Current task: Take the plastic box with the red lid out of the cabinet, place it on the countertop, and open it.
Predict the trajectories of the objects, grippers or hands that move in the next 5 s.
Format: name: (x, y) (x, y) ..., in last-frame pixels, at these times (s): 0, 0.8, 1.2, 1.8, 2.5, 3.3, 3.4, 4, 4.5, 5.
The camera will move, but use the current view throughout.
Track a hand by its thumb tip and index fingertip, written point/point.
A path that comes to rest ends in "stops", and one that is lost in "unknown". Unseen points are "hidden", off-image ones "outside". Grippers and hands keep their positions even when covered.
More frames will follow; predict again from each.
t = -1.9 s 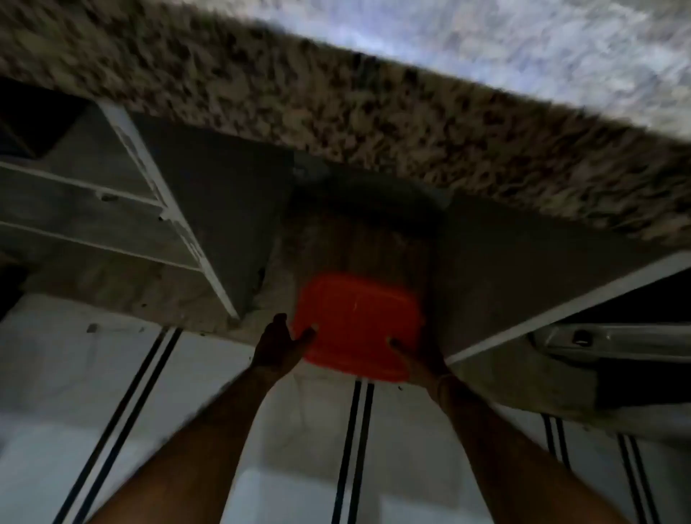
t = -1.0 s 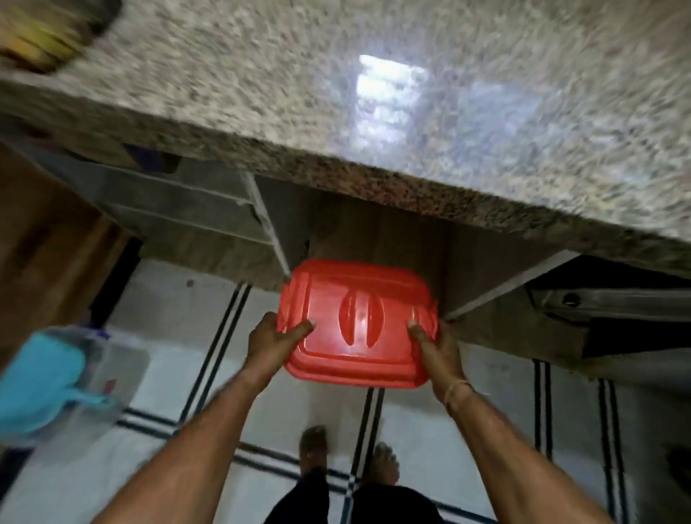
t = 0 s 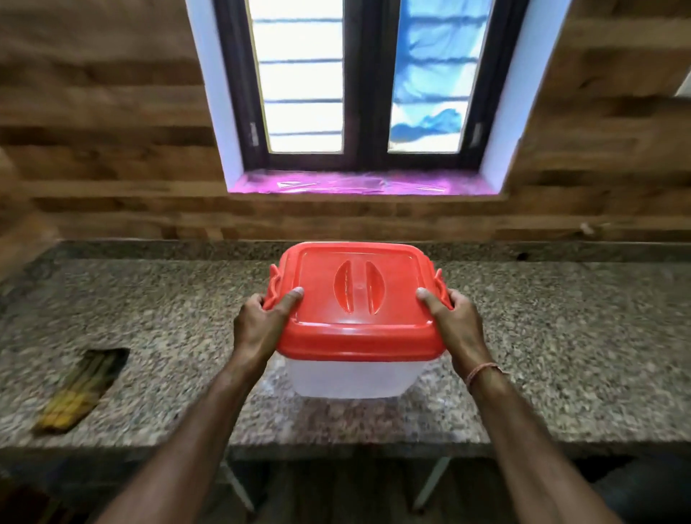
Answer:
translucent plastic box: (354, 362) (380, 296) (389, 298) (387, 298) (384, 283) stops
red plastic lid: (358, 296) (380, 266) (393, 268) (388, 268) (387, 265) (425, 231) (457, 236) (506, 310) (489, 325) (501, 310)
left hand: (299, 286)/(285, 298) (334, 250)/(327, 265) (335, 244)/(341, 269) (335, 242)/(321, 245) (339, 244)/(336, 257) (362, 209)/(369, 217) (391, 217)/(388, 223) (461, 269)/(445, 250) (460, 271)/(445, 253) (420, 252)/(397, 241)
right hand: (419, 288)/(425, 294) (428, 250)/(430, 258) (446, 242)/(442, 268) (455, 247)/(447, 274) (438, 243)/(440, 260) (471, 231)/(489, 229) (504, 235)/(520, 231) (550, 300)/(555, 303) (529, 325)/(540, 319) (468, 239)/(466, 231)

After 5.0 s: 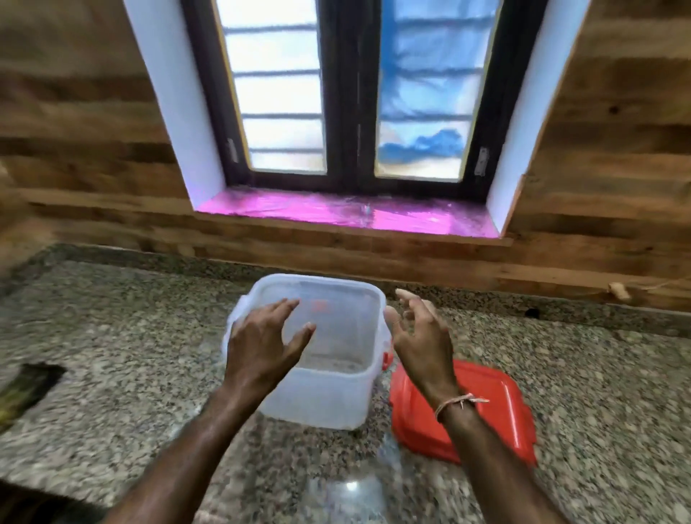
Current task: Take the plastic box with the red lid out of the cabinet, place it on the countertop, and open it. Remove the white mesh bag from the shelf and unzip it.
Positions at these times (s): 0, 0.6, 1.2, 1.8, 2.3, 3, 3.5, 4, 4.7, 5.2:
white mesh zipper bag: hidden outside outside outside outside outside (105, 336) (91, 365) (59, 354) (70, 371)
left hand: (313, 325)/(297, 302) outside outside outside outside outside (40, 320)/(19, 329) (23, 386)/outside outside (11, 417)/outside
right hand: (387, 311)/(394, 296) (56, 199)/(82, 202) outside outside outside (72, 98)/(70, 98) (170, 262)/(161, 260) (157, 299)/(150, 291) outside/(5, 402) (84, 337)/(96, 345)

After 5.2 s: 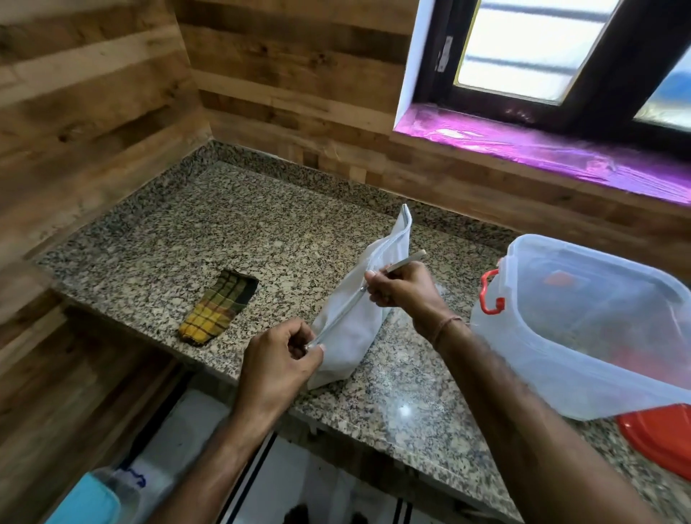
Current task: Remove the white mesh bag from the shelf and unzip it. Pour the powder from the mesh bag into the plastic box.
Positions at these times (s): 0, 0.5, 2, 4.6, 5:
white mesh zipper bag: (356, 308) (373, 295) (367, 291) (380, 315) (387, 289)
left hand: (323, 347)/(315, 347) (360, 301)/(350, 302) (374, 291)/(379, 297) (342, 358)/(340, 364) (327, 315)/(332, 323)
right hand: (368, 274)/(370, 284) (411, 212)/(416, 223) (369, 276)/(366, 283) (386, 278)/(396, 271) (406, 234)/(419, 233)

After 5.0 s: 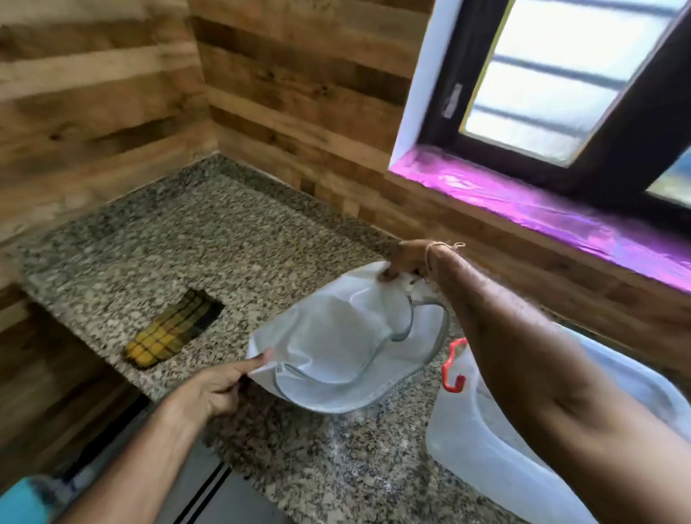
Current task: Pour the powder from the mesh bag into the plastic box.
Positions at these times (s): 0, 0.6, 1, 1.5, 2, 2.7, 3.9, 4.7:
white mesh zipper bag: (343, 340) (541, 287) (572, 333) (583, 346) (587, 356) (597, 364) (583, 377) (594, 373)
left hand: (274, 357)/(280, 366) (445, 278)/(446, 269) (504, 301)/(485, 287) (533, 320)/(535, 284) (520, 324)/(534, 288) (555, 342)/(532, 299) (529, 338)/(521, 330) (517, 305)/(495, 300)
right hand: (379, 281)/(395, 282) (649, 245)/(644, 245) outside outside/(685, 332) outside outside outside outside

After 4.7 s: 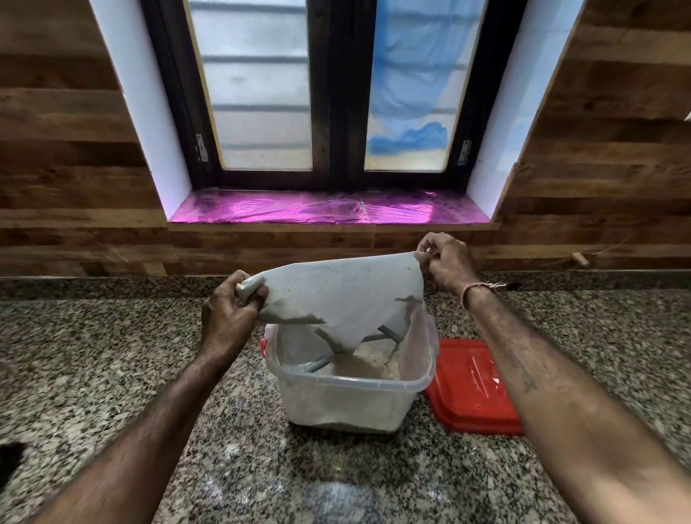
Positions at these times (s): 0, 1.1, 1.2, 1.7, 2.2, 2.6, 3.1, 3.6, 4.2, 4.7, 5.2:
white mesh zipper bag: (343, 303) (339, 314) (341, 313) (350, 313) (348, 317) (349, 317) (346, 317) (344, 314) (345, 313) (345, 315) (345, 308)
left hand: (267, 284)/(257, 289) (266, 280)/(260, 282) (269, 283)/(262, 283) (309, 272)/(281, 239) (308, 281)/(271, 237) (303, 287)/(277, 254) (293, 290)/(281, 286) (291, 288)/(284, 291) (296, 286)/(286, 286) (295, 286)/(286, 287) (278, 274)/(266, 279)
right hand: (417, 257)/(421, 259) (395, 269)/(396, 261) (403, 266)/(400, 261) (402, 260)/(401, 256) (396, 259)/(399, 255) (396, 256)/(401, 254) (392, 255)/(398, 253) (425, 210)/(402, 233) (405, 227)/(409, 213) (406, 240)/(403, 225) (410, 244)/(426, 241)

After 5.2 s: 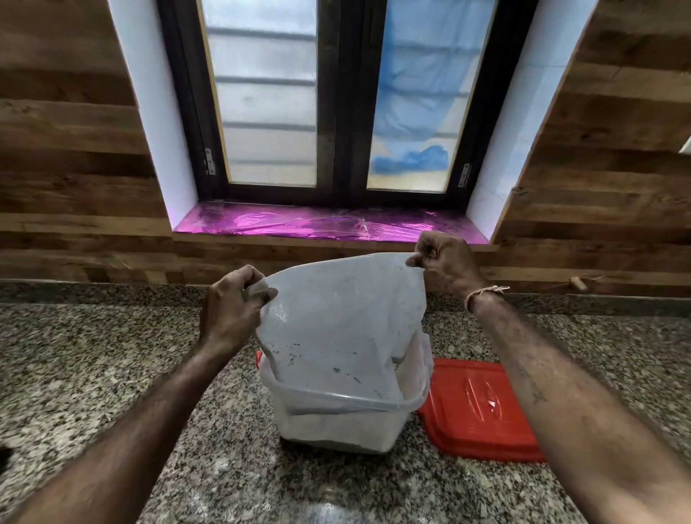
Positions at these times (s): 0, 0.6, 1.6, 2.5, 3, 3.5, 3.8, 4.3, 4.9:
white mesh zipper bag: (341, 324) (345, 321) (344, 329) (344, 327) (347, 332) (346, 329) (345, 330) (349, 336) (336, 331)
left hand: (277, 288)/(265, 292) (262, 289)/(260, 283) (267, 286)/(267, 282) (282, 316)/(283, 316) (281, 324)/(284, 324) (284, 326)/(282, 317) (288, 303)/(251, 276) (266, 272)/(266, 266) (252, 292)/(254, 292)
right hand: (408, 263)/(423, 260) (425, 267)/(433, 268) (376, 277)/(380, 274) (333, 269)/(333, 261) (271, 272)/(275, 262) (280, 254)/(284, 252) (285, 253)/(279, 248) (268, 270)/(275, 266) (404, 275)/(396, 271)

